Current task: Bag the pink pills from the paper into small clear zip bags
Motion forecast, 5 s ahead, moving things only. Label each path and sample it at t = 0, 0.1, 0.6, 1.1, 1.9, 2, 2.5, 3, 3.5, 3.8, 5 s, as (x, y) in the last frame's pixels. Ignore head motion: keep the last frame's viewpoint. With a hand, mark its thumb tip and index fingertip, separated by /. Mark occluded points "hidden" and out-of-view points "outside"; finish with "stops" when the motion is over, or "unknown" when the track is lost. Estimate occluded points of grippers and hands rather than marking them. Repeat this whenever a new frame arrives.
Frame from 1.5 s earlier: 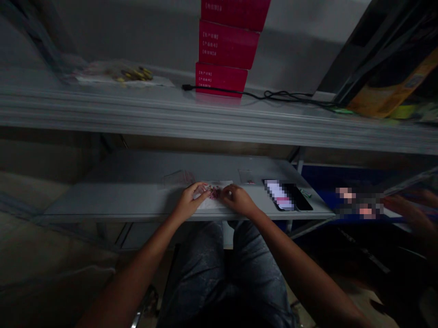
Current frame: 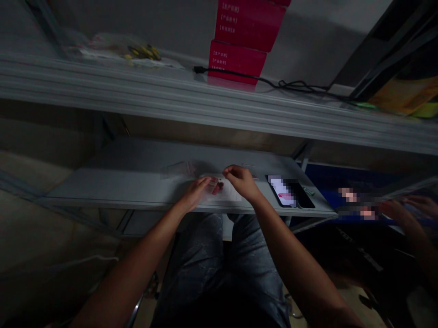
small clear zip bag: hidden (210, 185) (208, 185) (210, 187) (208, 186) (209, 186) (208, 186) (208, 187) (207, 185) (207, 186) (219, 208)
right hand: (225, 175)/(222, 177) (220, 175)/(217, 176) (224, 181)/(219, 181) (219, 170)/(215, 171) (226, 181)/(225, 182) (228, 175)/(225, 176) (226, 181)/(222, 182) (225, 172)/(222, 173) (224, 184)/(219, 184) (224, 186)/(218, 185) (237, 202)/(235, 206)

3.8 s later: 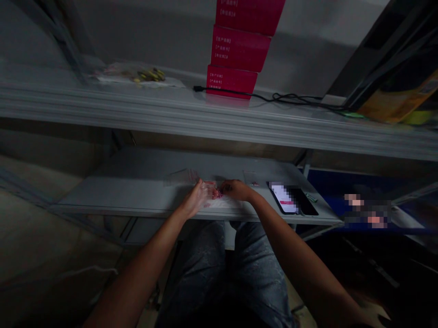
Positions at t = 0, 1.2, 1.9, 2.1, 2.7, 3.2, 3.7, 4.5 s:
small clear zip bag: (207, 193) (219, 215) (234, 233) (232, 234) (231, 233) (233, 228) (233, 232) (234, 224)
left hand: (202, 178)/(215, 186) (216, 192)/(225, 202) (232, 224)/(234, 219) (233, 227)/(232, 219) (232, 226)/(229, 215) (229, 219)/(226, 216) (233, 227)/(234, 225) (226, 218)/(226, 219)
right hand: (225, 193)/(220, 191) (236, 209)/(235, 213) (241, 225)/(239, 227) (239, 226)/(238, 229) (239, 227)/(238, 229) (243, 223)/(241, 224) (239, 228)/(237, 230) (244, 222)/(243, 224)

